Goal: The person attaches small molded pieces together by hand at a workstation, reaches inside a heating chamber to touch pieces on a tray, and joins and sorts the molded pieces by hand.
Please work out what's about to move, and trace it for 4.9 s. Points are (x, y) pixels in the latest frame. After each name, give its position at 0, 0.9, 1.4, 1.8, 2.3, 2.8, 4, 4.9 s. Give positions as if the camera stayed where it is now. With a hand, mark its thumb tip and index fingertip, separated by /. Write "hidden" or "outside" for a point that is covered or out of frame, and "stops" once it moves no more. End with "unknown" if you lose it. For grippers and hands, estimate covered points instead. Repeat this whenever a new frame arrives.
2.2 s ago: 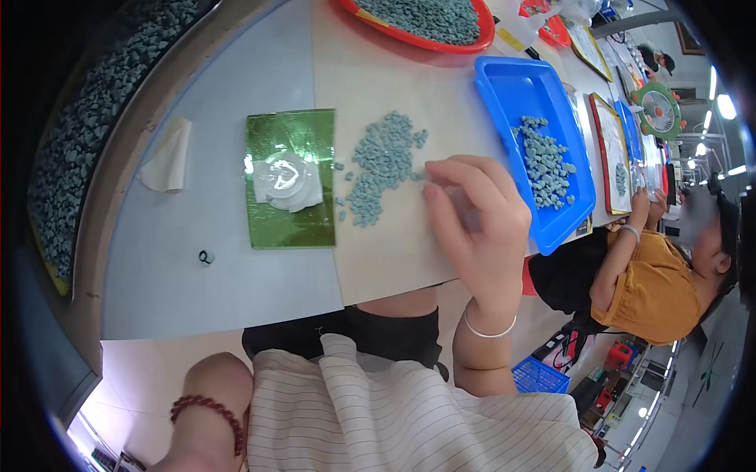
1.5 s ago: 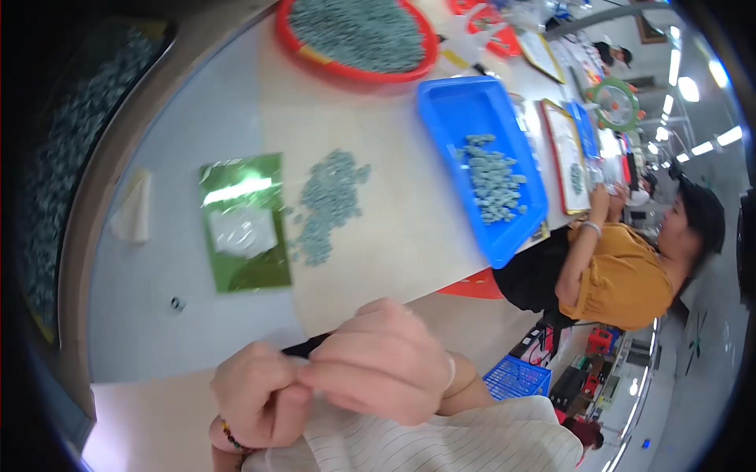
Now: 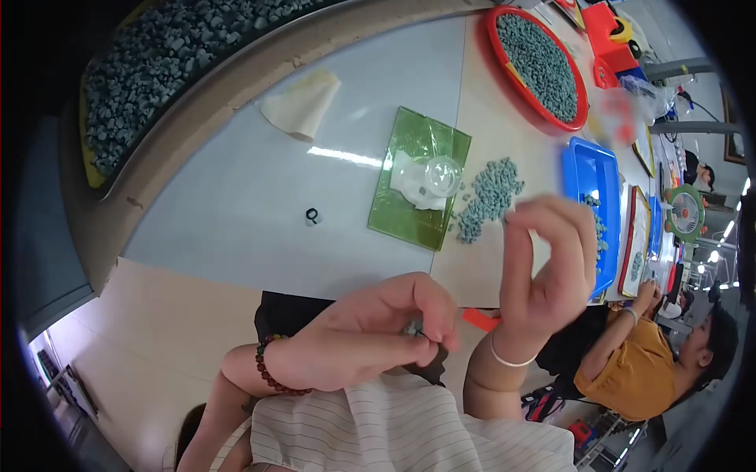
teal molded piece cluster: (415, 329) (388, 315) (432, 332) (460, 342) (469, 343) (469, 349) hidden hidden
small teal molded piece: (506, 218) (524, 308) (515, 352) (511, 356) (479, 353) hidden hidden hidden
small teal molded piece: hidden (505, 216) (505, 216) (505, 216) (505, 216) (505, 216) (504, 213) (505, 239)
left hand: (431, 339)/(431, 337) (391, 336)/(412, 327) (449, 366)/(454, 346) (451, 343)/(459, 333) (461, 354)/(453, 328) (461, 363)/(449, 335) (381, 301)/(396, 318) (469, 363)/(461, 343)
right hand: (493, 232)/(512, 222) (515, 302)/(506, 295) (516, 338)/(508, 333) (511, 342)/(509, 337) (468, 338)/(482, 326) (456, 352)/(477, 339) (512, 223)/(520, 214) (463, 344)/(482, 334)

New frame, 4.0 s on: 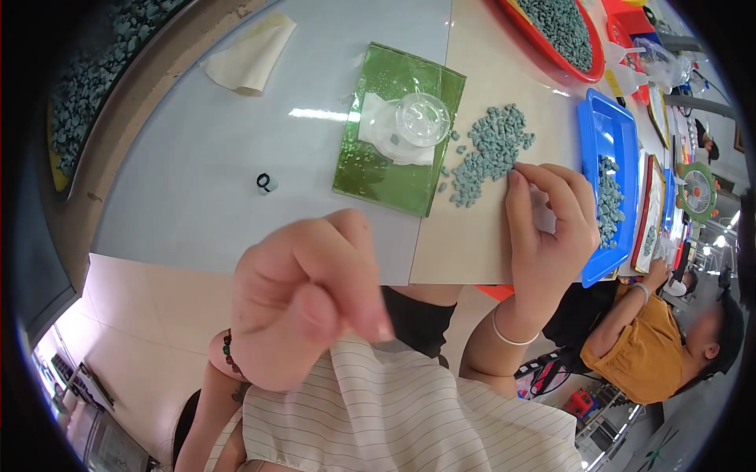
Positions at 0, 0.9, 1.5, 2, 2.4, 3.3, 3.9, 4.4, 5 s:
teal molded piece cluster: hidden hidden (437, 312) (387, 328) (398, 306) (475, 318) (623, 217) hidden hidden
small teal molded piece: (512, 170) (515, 203) (517, 241) (427, 131) (491, 292) hidden hidden hidden hidden
left hand: (311, 307)/(359, 317) (464, 366)/(454, 340) (438, 325)/(453, 317) (389, 349)/(389, 325) (393, 318)/(363, 276) (461, 329)/(463, 304) (230, 201)/(283, 273) unknown
right hand: (522, 183)/(531, 173) (458, 338)/(482, 330) (501, 247)/(531, 237) (465, 146)/(469, 129) (476, 270)/(497, 249) (465, 319)/(494, 295) (626, 225)/(635, 216) unknown

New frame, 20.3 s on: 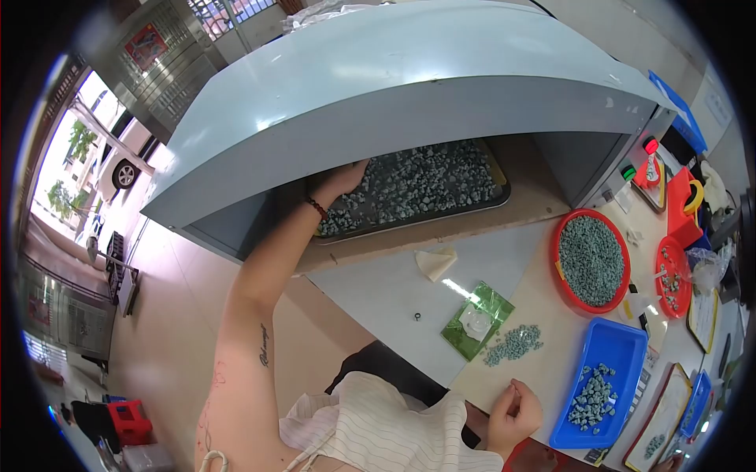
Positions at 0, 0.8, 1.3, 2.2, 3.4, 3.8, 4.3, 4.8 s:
left hand: (376, 150)/(358, 137) (441, 164)/(440, 141) (416, 156)/(417, 139) (453, 168)/(454, 143) (397, 160)/(389, 135) (470, 209)/(492, 194) (421, 161)/(425, 133) (412, 164)/(414, 152)

